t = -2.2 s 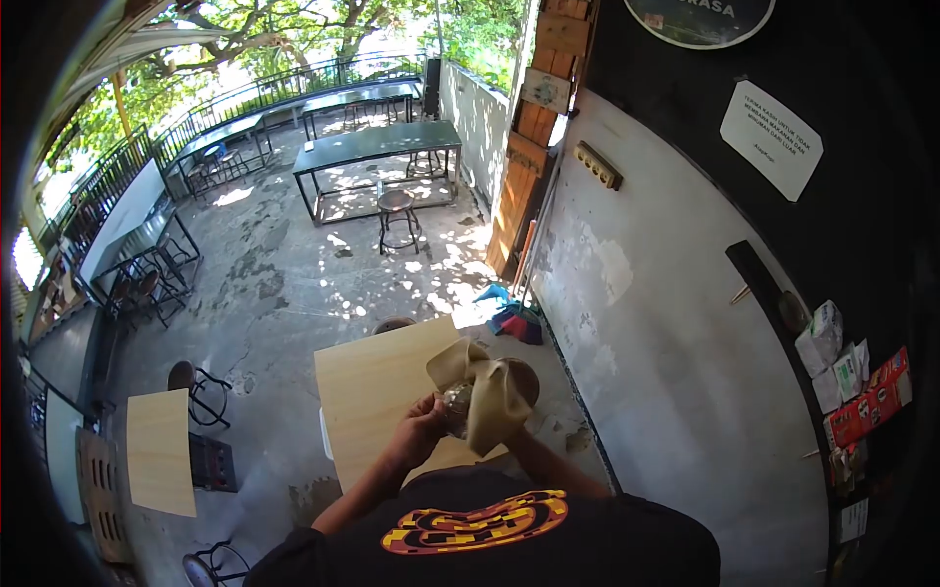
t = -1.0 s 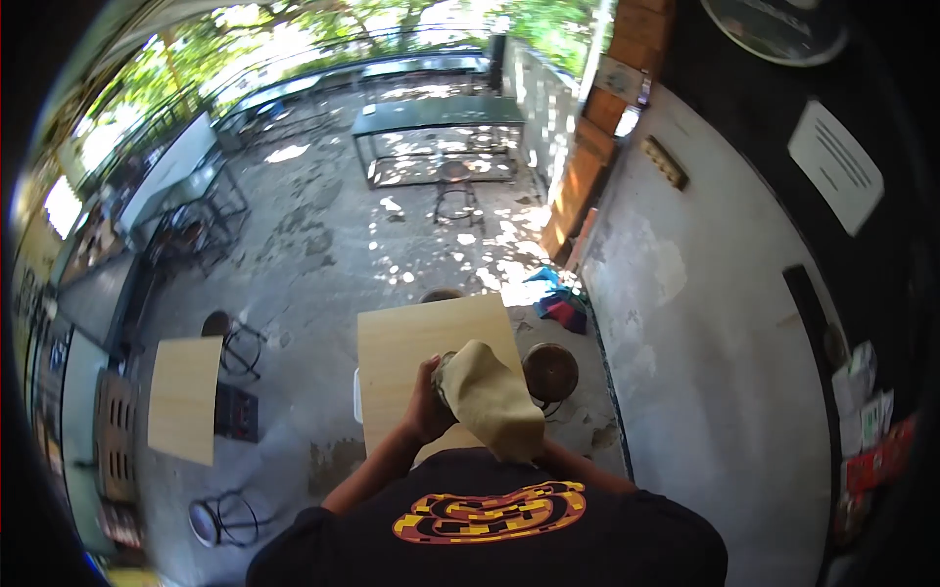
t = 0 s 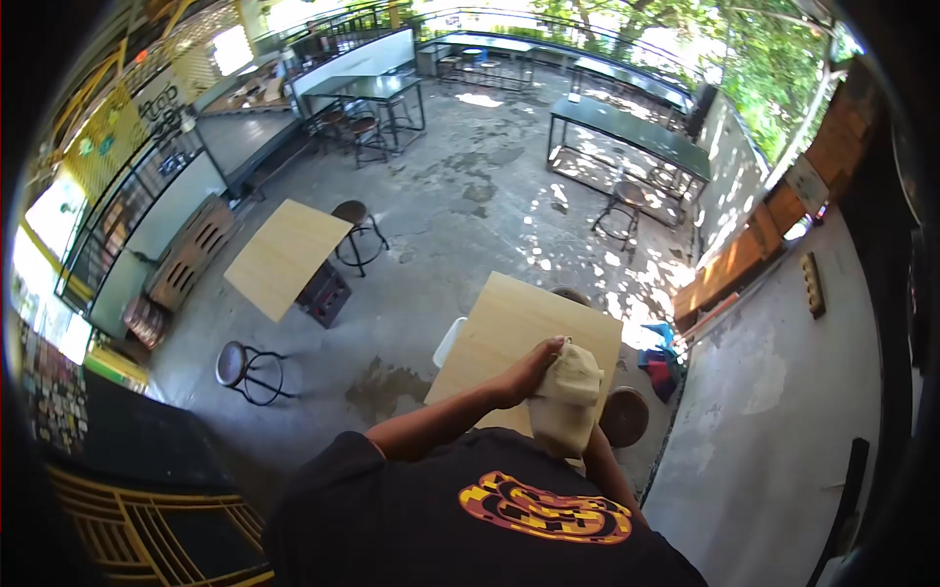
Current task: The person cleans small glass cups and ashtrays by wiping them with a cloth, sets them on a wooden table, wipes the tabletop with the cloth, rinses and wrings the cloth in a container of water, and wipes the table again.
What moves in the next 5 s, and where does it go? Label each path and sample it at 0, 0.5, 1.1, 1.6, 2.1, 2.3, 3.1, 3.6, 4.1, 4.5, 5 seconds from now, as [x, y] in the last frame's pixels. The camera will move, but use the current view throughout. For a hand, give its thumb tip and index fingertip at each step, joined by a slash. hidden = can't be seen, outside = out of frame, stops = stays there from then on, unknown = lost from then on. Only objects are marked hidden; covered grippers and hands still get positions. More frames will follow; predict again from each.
pale yellow cloth: [567, 399] [537, 392] [596, 461] [582, 532] [576, 558] [577, 560] [577, 571] [594, 575] [625, 551] [683, 436] [638, 388]
ribbed glass ashtray: [562, 346] [507, 336] [488, 364] [536, 383] [551, 386] [549, 390] hidden hidden hidden [553, 391] [553, 391]
brownish translucent round ashtray: hidden hidden hidden hidden hidden hidden hidden hidden [813, 488] [676, 407] [630, 351]
left hand: [557, 338]/[575, 351] [533, 344]/[535, 343] [484, 368]/[486, 373] [517, 396]/[514, 388] [533, 389]/[525, 386] [529, 393]/[523, 389] [572, 391]/[571, 392] unknown
right hand: [549, 413]/[552, 389] [511, 412]/[510, 385] [584, 450]/[592, 443] [586, 519]/[587, 517] [578, 544]/[584, 542] [582, 549]/[586, 547] [588, 574]/[592, 566] [587, 579]/[590, 570] [622, 542]/[630, 542] [662, 422]/[683, 417] [601, 373]/[625, 364]

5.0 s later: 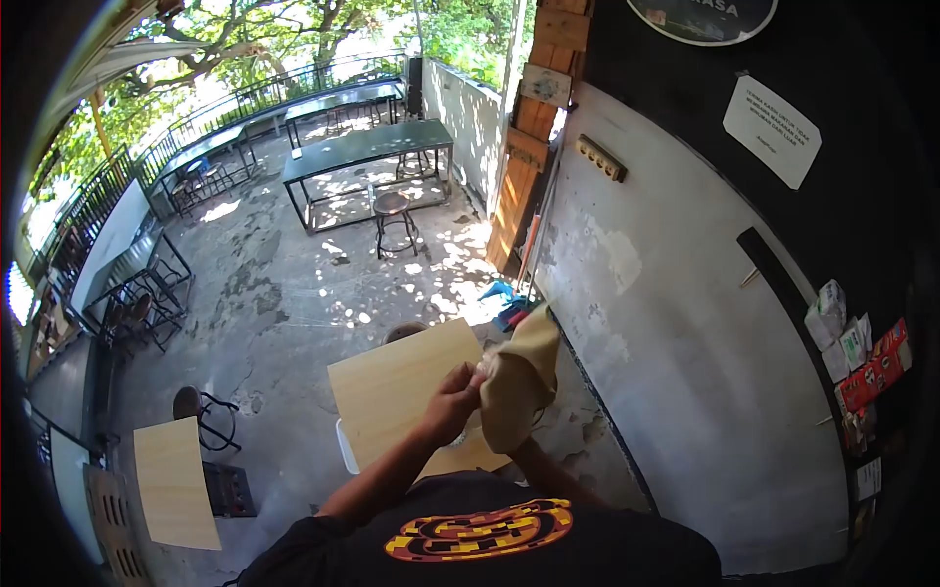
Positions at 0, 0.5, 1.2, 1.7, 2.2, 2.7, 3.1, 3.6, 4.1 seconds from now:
pale yellow cloth: [519, 382] [514, 385] [536, 397] [498, 412] [483, 411] [485, 430] [495, 433] [491, 426] [486, 425]
brownish translucent round ashtray: [486, 368] [464, 370] [488, 391] [465, 390] [447, 406] [450, 397] [461, 406] stops
left hand: [478, 374]/[484, 384] [460, 373]/[470, 372] [454, 376]/[463, 371] [469, 391]/[473, 376] [443, 384]/[477, 391] [438, 388]/[468, 396] [451, 398]/[485, 408] [448, 399]/[470, 410] [449, 402]/[470, 417]
right hand: [479, 398]/[491, 373] [479, 398]/[484, 375] [538, 387]/[513, 373] [480, 426]/[474, 404] [464, 444]/[454, 420] [463, 462]/[459, 424] [467, 460]/[455, 431] [503, 428]/[471, 415] [472, 445]/[465, 418]

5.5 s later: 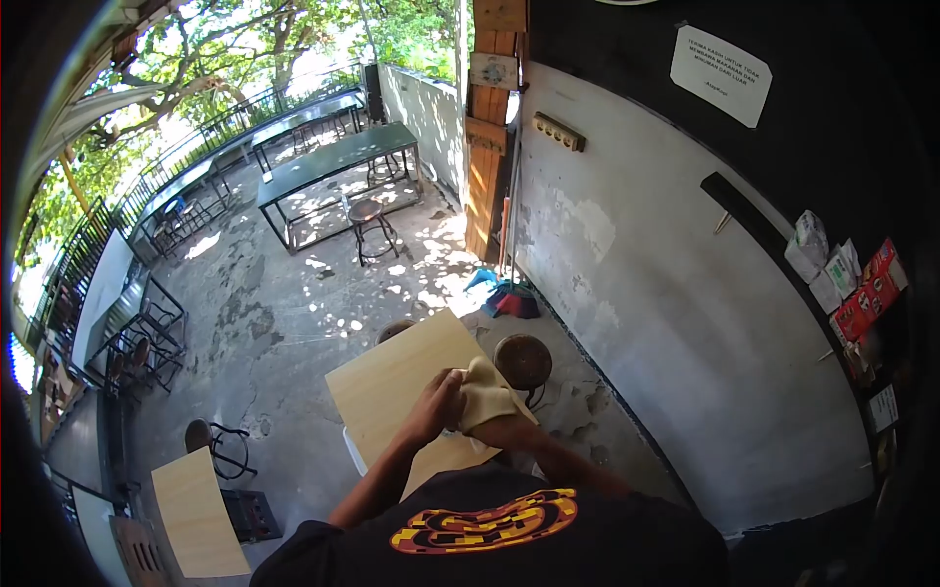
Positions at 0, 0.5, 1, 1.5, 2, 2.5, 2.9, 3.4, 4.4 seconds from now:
pale yellow cloth: [486, 396] [488, 392] [483, 402] [472, 398] [485, 395] [528, 377] [550, 368] [567, 375] [564, 310]
brownish translucent round ashtray: [460, 384] [461, 380] [450, 370] [440, 381] [451, 369] [472, 364] [519, 376] [542, 347] [664, 293]
left hand: [449, 372]/[467, 378] [444, 368]/[462, 373] [424, 358]/[458, 363] [420, 366]/[449, 373] [442, 355]/[460, 358] [440, 352]/[464, 352] [481, 359]/[512, 372] [487, 335]/[527, 339] [547, 321]/[535, 303]
right hand: [453, 432]/[450, 396] [468, 412]/[461, 389] [470, 431]/[461, 403] [470, 429]/[458, 392] [459, 423]/[453, 381] [497, 394]/[493, 381] [520, 383]/[517, 372] [540, 379]/[532, 366] [647, 311]/[640, 300]

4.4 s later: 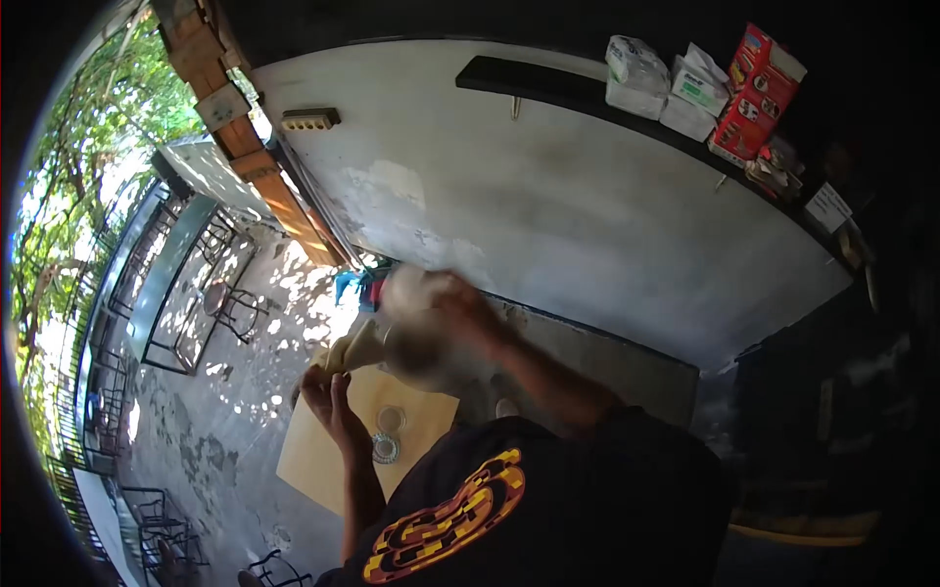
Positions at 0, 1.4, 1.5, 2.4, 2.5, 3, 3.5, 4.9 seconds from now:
pale yellow cloth: [350, 352] [366, 431] [383, 405] [443, 393] [438, 400] [413, 406] [363, 391] [345, 422]
ribbed glass ashtray: [383, 448] [383, 448] [383, 448] [381, 450] [379, 450] [358, 433] [332, 416] [335, 416]
brownish translucent round ashtray: [411, 296] hidden hidden hidden hidden hidden [567, 72] [567, 72]
left hand: [337, 380]/[318, 365] [410, 436]/[400, 406] [393, 432]/[386, 410] [390, 456]/[390, 452] [389, 456]/[388, 451] [351, 443]/[358, 443] [324, 438]/[331, 432] [313, 415]/[338, 399]
right hand: [435, 295]/[426, 282] [393, 412]/[381, 419] [405, 400]/[392, 398] [444, 374]/[435, 380] [438, 379]/[429, 386] [402, 405]/[396, 403] [343, 410]/[340, 397] [345, 429]/[331, 385]

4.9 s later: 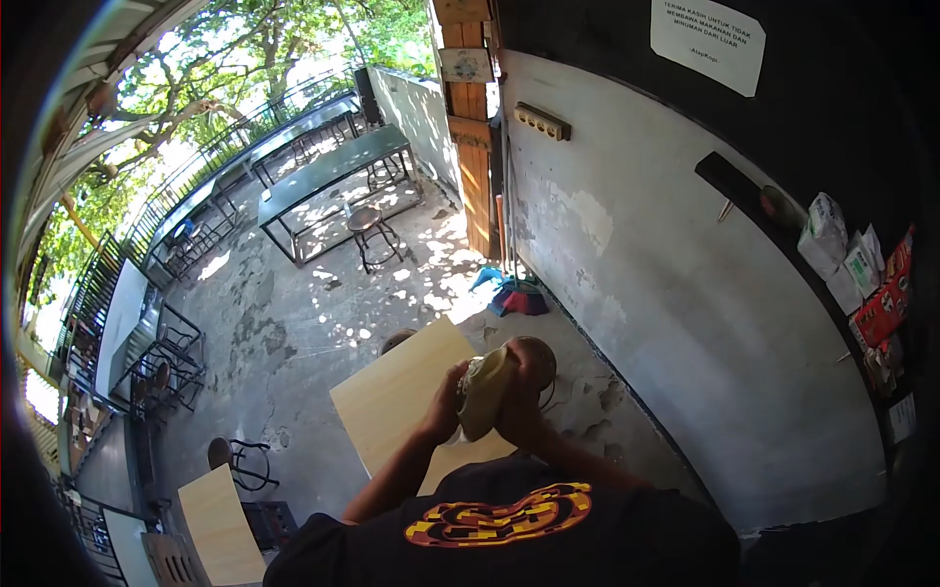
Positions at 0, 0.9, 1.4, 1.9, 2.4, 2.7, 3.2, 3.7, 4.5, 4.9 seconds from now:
pale yellow cloth: [486, 392] [523, 396] [540, 395] [565, 370] [693, 404] [679, 426] [692, 414] [581, 439] [569, 432] [513, 406]
ribbed glass ashtray: [467, 382] [495, 387] [527, 371] [615, 318] [703, 254] [747, 178] [739, 176] stops
clear smooth round ashtray: hidden hidden hidden hidden [446, 433] [446, 433] [446, 433] [446, 433] [443, 429] [468, 399]
left hand: [459, 369]/[485, 370] [491, 383]/[505, 373] [523, 366]/[546, 373] [575, 376]/[585, 376] [711, 261]/[698, 234] [761, 198]/[739, 166] [750, 202]/[735, 163] [479, 398]/[475, 398] [455, 433]/[453, 430] [470, 412]/[472, 411]
right hand: [478, 398]/[499, 355] [509, 376]/[538, 334] [534, 404]/[554, 361] [580, 389]/[583, 378] [720, 402]/[713, 394] [705, 418]/[700, 411] [719, 411]/[715, 401] [600, 422]/[587, 411] [559, 432]/[555, 420] [498, 400]/[490, 380]

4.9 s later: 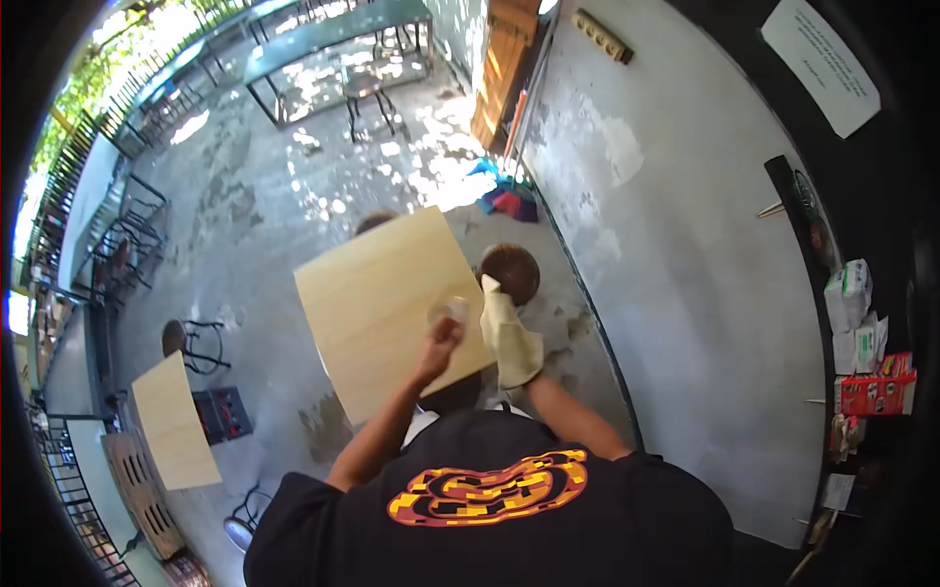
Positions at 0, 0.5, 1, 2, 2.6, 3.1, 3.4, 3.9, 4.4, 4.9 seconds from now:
pale yellow cloth: [510, 338] [478, 331] [473, 313] [428, 385] [450, 374] [672, 367] [707, 401] [719, 410] [706, 399] [683, 382]
clear smooth round ashtray: [455, 313] [444, 311] [413, 334] [393, 338] [410, 316] [622, 295] [797, 252] [829, 243] [840, 258] [839, 256]
left hand: [458, 331]/[459, 329] [438, 350]/[438, 347] [351, 336]/[391, 321] [345, 331]/[398, 328] [390, 313]/[405, 285] [623, 269]/[625, 260] [790, 233]/[785, 225] [824, 221]/[819, 214] [845, 250]/[828, 230] [756, 240]/[747, 226]
right hand: [493, 326]/[491, 301] [430, 322]/[449, 307] [422, 329]/[425, 288] [386, 389]/[371, 342] [439, 347]/[406, 334] [688, 338]/[676, 340] [730, 388]/[720, 398] [748, 410]/[727, 403] [733, 380]/[719, 388] [704, 353]/[698, 372]

